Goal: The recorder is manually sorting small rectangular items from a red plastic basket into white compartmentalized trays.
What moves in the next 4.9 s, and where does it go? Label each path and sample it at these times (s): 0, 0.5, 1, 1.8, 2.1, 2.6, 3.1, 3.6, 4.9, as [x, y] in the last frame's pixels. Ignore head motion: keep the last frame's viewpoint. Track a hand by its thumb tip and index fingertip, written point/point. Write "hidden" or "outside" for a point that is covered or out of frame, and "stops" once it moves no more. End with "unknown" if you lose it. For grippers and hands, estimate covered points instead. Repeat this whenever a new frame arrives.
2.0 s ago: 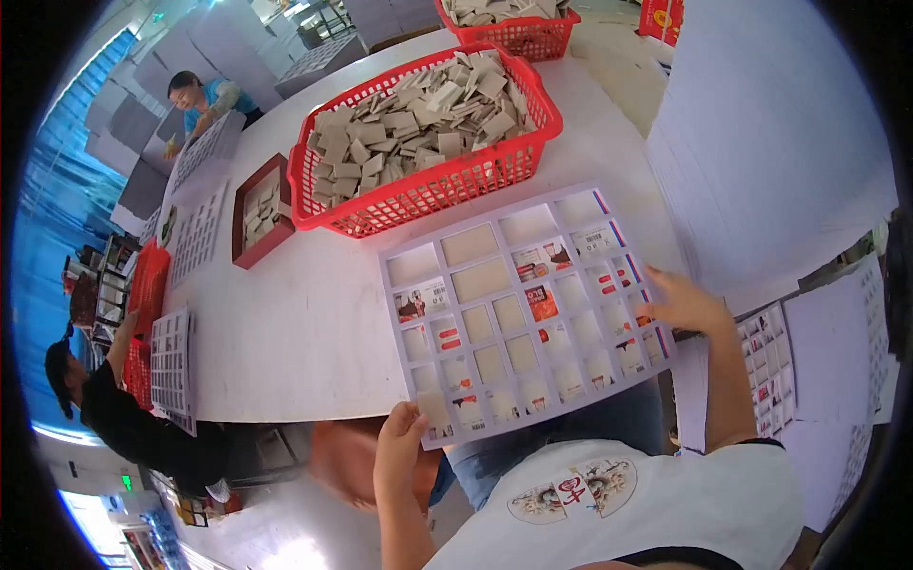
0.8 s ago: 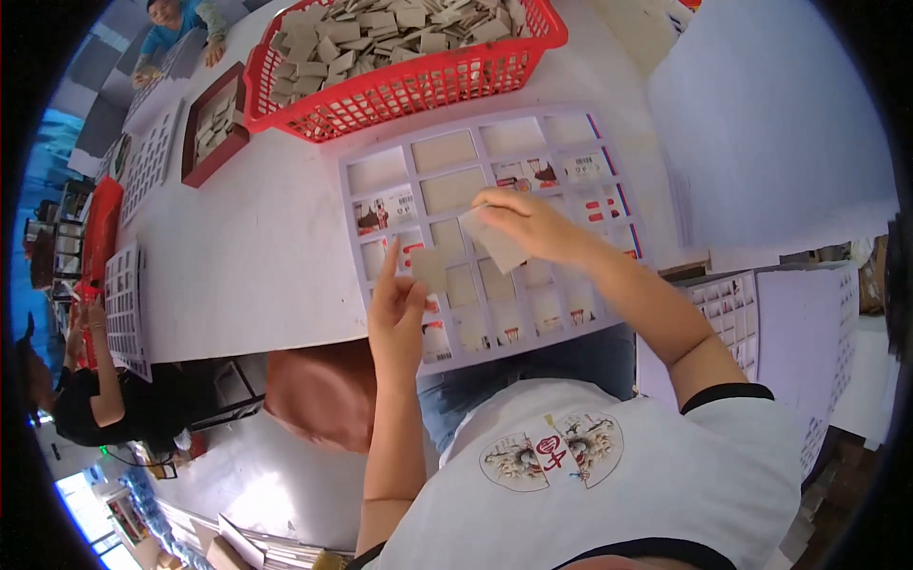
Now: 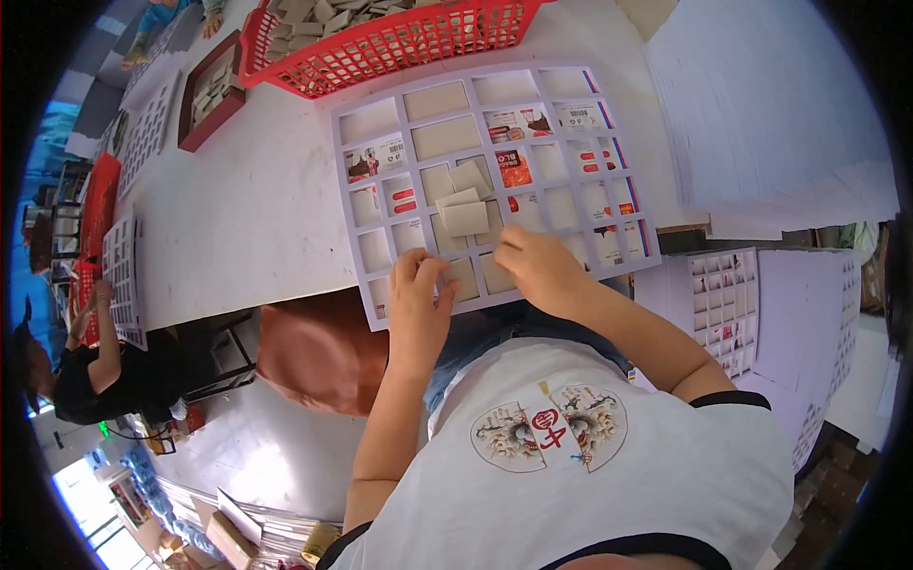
white grid tray with printed pictures: [123, 279] [123, 279] [123, 279] [123, 279] [123, 279] [123, 279] [123, 279] [123, 279] [308, 239]
small grey cardboard piece: [465, 218] [465, 216] [566, 220] [568, 250] [567, 259] stops
small grey cardboard piece: [456, 199] [456, 199] [501, 243] [533, 257] [537, 263] stops
small grey cardboard piece: [471, 177] [471, 177] [471, 177] [471, 177] [471, 177] [479, 189] [613, 245] stops
small grey cardboard piece: hidden hidden hidden hidden hidden hidden [655, 154] [641, 236] [643, 242]
left hand: [450, 286]/[445, 264] [444, 239]/[442, 212] [472, 244]/[496, 221] [538, 302]/[538, 249] [472, 204]/[463, 160] [468, 200]/[468, 161] [596, 236]/[604, 225] [601, 276]/[615, 245] [371, 353]/[360, 321]
right hand: [511, 264]/[510, 260] [478, 220]/[485, 198] [576, 213]/[565, 196] [576, 280]/[572, 252] [529, 29]/[526, 17] outside [655, 161]/[654, 140] [644, 233]/[642, 220] [392, 253]/[415, 203]

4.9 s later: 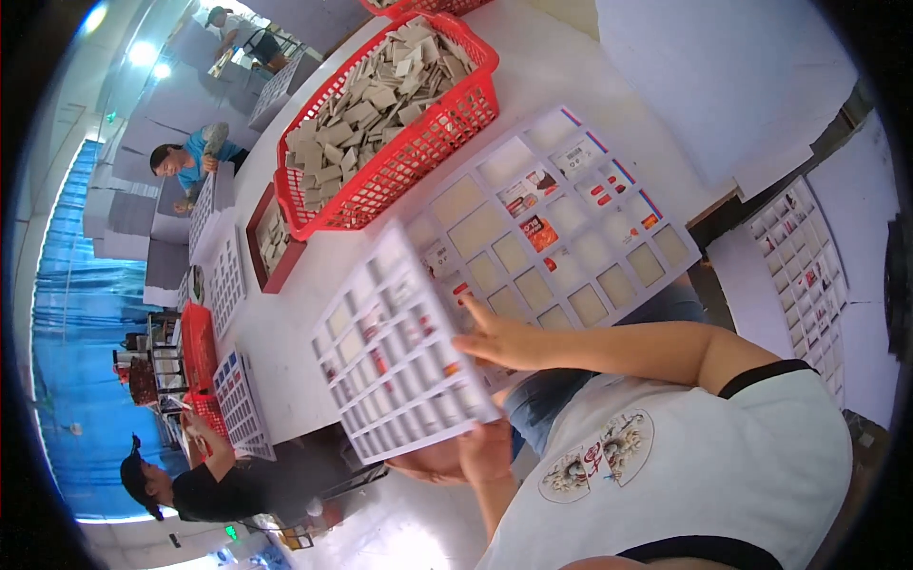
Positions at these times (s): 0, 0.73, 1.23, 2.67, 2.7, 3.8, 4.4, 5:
white grid tray with printed pictures: [397, 349] [529, 250] stops
small grey cardboard piece: hidden hidden hidden [490, 234] [484, 239] [574, 319] [563, 321] [550, 324]
small grey cardboard piece: hidden hidden hidden [527, 261] [526, 262] [548, 339] [520, 342] [520, 342]
small grey cardboard piece: hidden hidden hidden hidden hidden [466, 268] [466, 268] [485, 249]
left hand: [473, 428]/[460, 403] [466, 398]/[452, 380] [446, 404]/[450, 388] [543, 274]/[519, 256] [543, 275]/[520, 256] [566, 356]/[542, 325] [534, 378]/[528, 354] [457, 267]/[432, 245]
right hand: [459, 345]/[468, 296] [603, 149]/[606, 119] [424, 83]/[404, 79] [497, 216]/[491, 209] [499, 219]/[493, 213] [577, 310]/[566, 302] [547, 341]/[540, 319] [501, 225]/[493, 214]

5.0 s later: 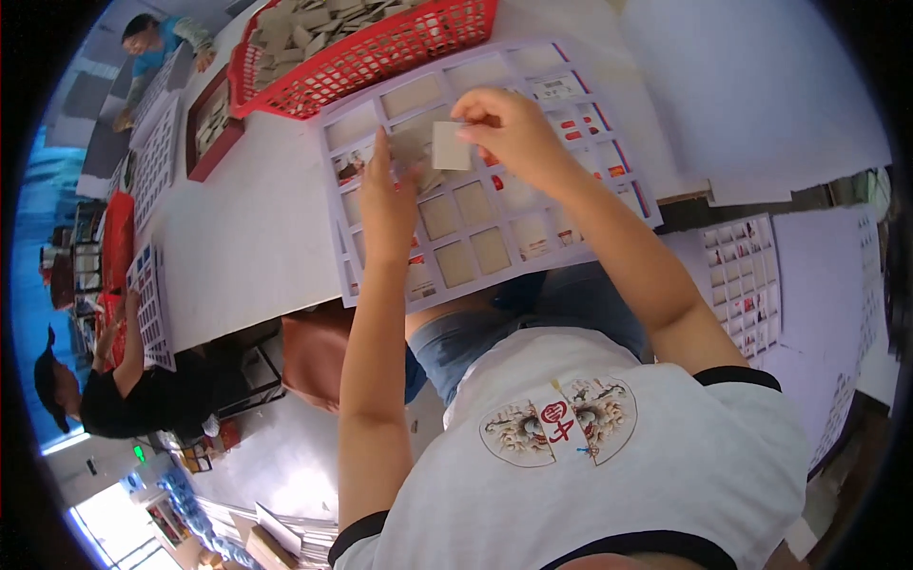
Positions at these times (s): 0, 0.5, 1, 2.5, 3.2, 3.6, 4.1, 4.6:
small grey cardboard piece: [451, 145] [574, 225] [571, 224] hidden hidden [570, 231] stops
small grey cardboard piece: [409, 154] [430, 168] [529, 237] hidden hidden [530, 241] stops
small grey cardboard piece: hidden hidden [427, 170] [629, 207] [629, 200] [633, 201] [633, 201] hidden
small grey cardboard piece: [431, 134] [431, 134] [431, 134] [431, 134] [428, 137] [426, 138] [344, 150] [313, 259]
left hand: [407, 168]/[387, 138] [427, 175]/[423, 162] [520, 240]/[519, 220] [592, 207]/[595, 184] [556, 202]/[558, 168] [421, 157]/[412, 129] [341, 171]/[340, 176] [311, 267]/[319, 259]
right hand: [470, 135]/[465, 121] [573, 219]/[567, 211] [565, 217]/[557, 197] [632, 201]/[625, 187] [622, 238]/[627, 203] [596, 264]/[599, 222] [525, 283]/[511, 248] [562, 191]/[557, 152]

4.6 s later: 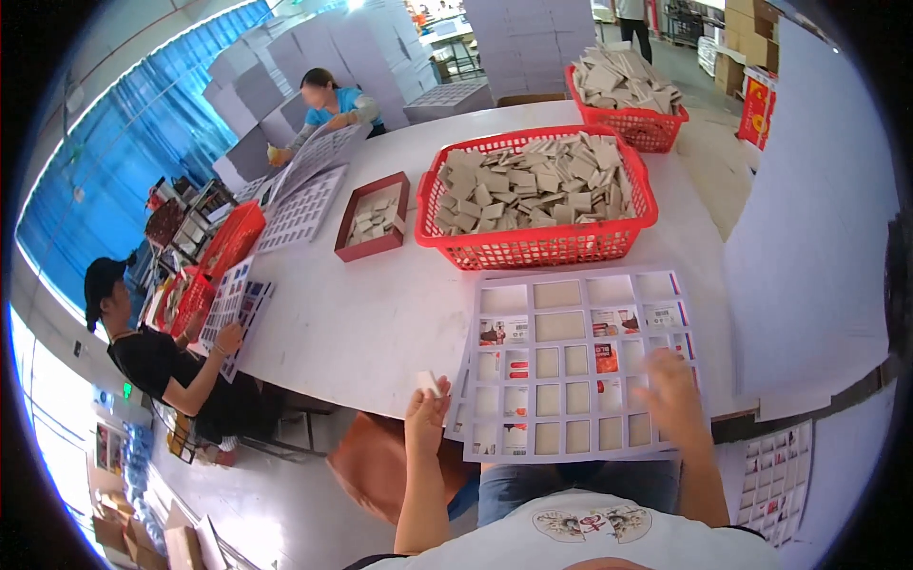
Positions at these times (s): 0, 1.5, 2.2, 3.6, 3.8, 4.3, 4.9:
white grid tray with red and blue cells: [228, 313] [335, 344] [548, 371] [571, 379] stops
small grey cardboard piece: [428, 383] [347, 404] [411, 427] [498, 418] [524, 434] [523, 447] [524, 447]
small grey cardboard piece: hidden hidden hidden [584, 296] [566, 362] [563, 382] [557, 444]
small grey cardboard piece: hidden hidden hidden [587, 322] [566, 386] stops
left hand: [422, 389]/[431, 386] [348, 416]/[352, 410] [422, 447]/[403, 412] [492, 423]/[487, 404] [521, 434]/[520, 417] [521, 450]/[524, 432] [518, 443]/[523, 421]
right hand: [642, 396]/[648, 365] [562, 367]/[553, 349] [666, 374]/[662, 351] [604, 293]/[585, 275] [573, 354]/[561, 345] [571, 376]/[569, 367] [571, 438]/[564, 426]

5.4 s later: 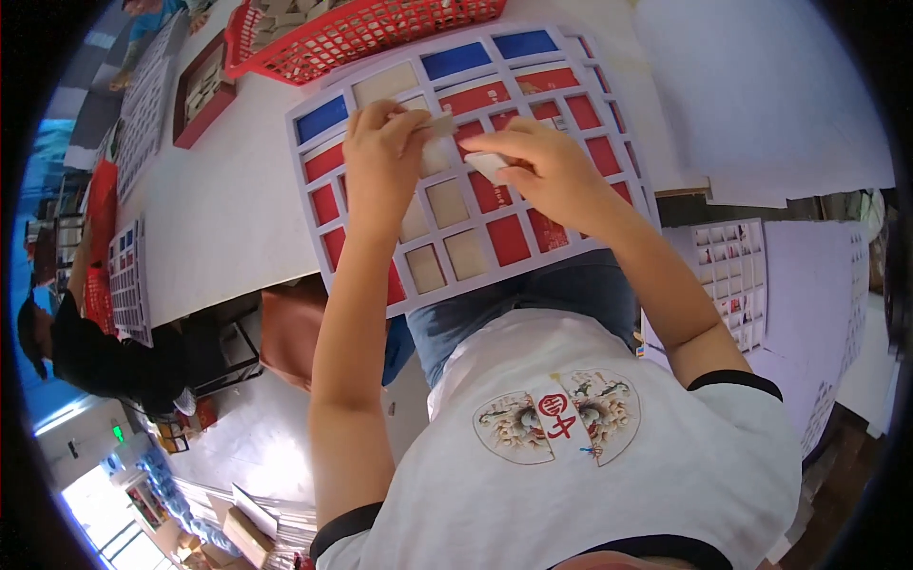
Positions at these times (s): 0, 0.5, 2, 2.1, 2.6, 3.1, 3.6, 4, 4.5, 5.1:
white grid tray with red and blue cells: [468, 168] [468, 168] [468, 168] [468, 168] [468, 168] [468, 168] [468, 168] [471, 164] [501, 152] [457, 116]
small grey cardboard piece: [489, 167] [547, 227] stops
small grey cardboard piece: [434, 128] [408, 124] [514, 239] stops
small grey cardboard piece: hidden [432, 139] [566, 222] [560, 221] [632, 279] [684, 328] [719, 366] stops
small grey cardboard piece: hidden hidden [392, 143] [394, 147] [564, 202] [557, 211] [557, 211] [725, 378] stops
left hand: [424, 135]/[421, 115] [397, 126]/[389, 120] [414, 144]/[387, 112] [418, 145]/[407, 113] [620, 188]/[622, 170] [614, 196]/[612, 181] [512, 197]/[510, 146] [285, 189]/[320, 189] [268, 213]/[291, 184] [251, 218]/[274, 175]
right hand: [499, 171]/[474, 148] [553, 224]/[551, 210] [593, 237]/[586, 221] [596, 251]/[588, 228] [697, 208]/[693, 198] [664, 215]/[667, 203] [629, 226]/[633, 197] [599, 144]/[622, 132] [673, 195]/[675, 146] [638, 168]/[645, 93]

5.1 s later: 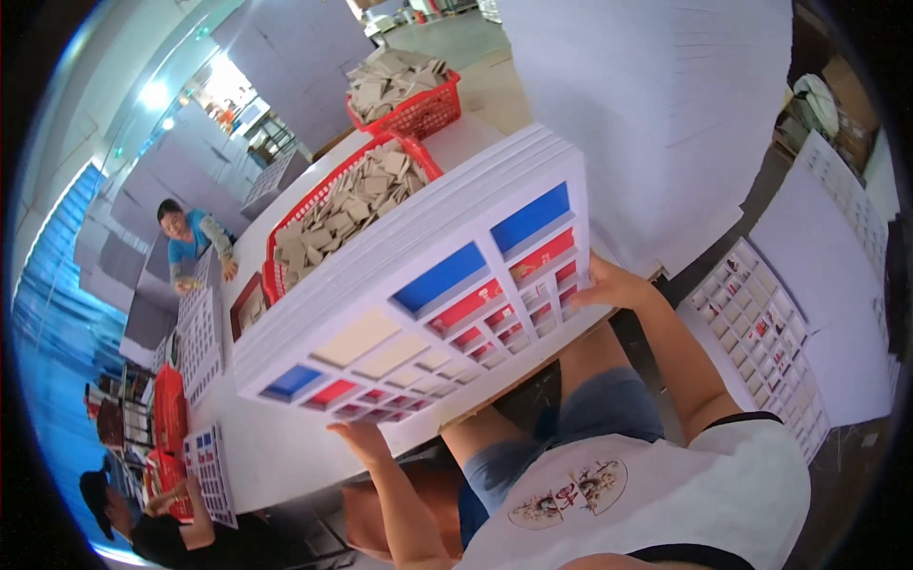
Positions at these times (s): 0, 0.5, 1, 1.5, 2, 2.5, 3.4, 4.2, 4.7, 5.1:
white grid tray with red and blue cells: [442, 328] [484, 360] [488, 346] [586, 306] [766, 297] [756, 322] [758, 323] [762, 315] [747, 319] [747, 319]
left hand: [323, 427]/[333, 394] [364, 432]/[373, 433] [394, 426]/[377, 406] [419, 366]/[406, 347] [718, 254]/[709, 251] [718, 262]/[707, 282] [716, 256]/[711, 273] [730, 275]/[709, 260] [545, 388]/[542, 358] [301, 467]/[289, 472]
right hand: [571, 305]/[559, 240] [609, 309]/[606, 290] [621, 287]/[613, 265] [704, 345]/[702, 305] [795, 396]/[790, 388] [788, 413]/[782, 409] [795, 408]/[789, 405] [793, 400]/[785, 396] [806, 371]/[808, 361] [597, 347]/[587, 341]

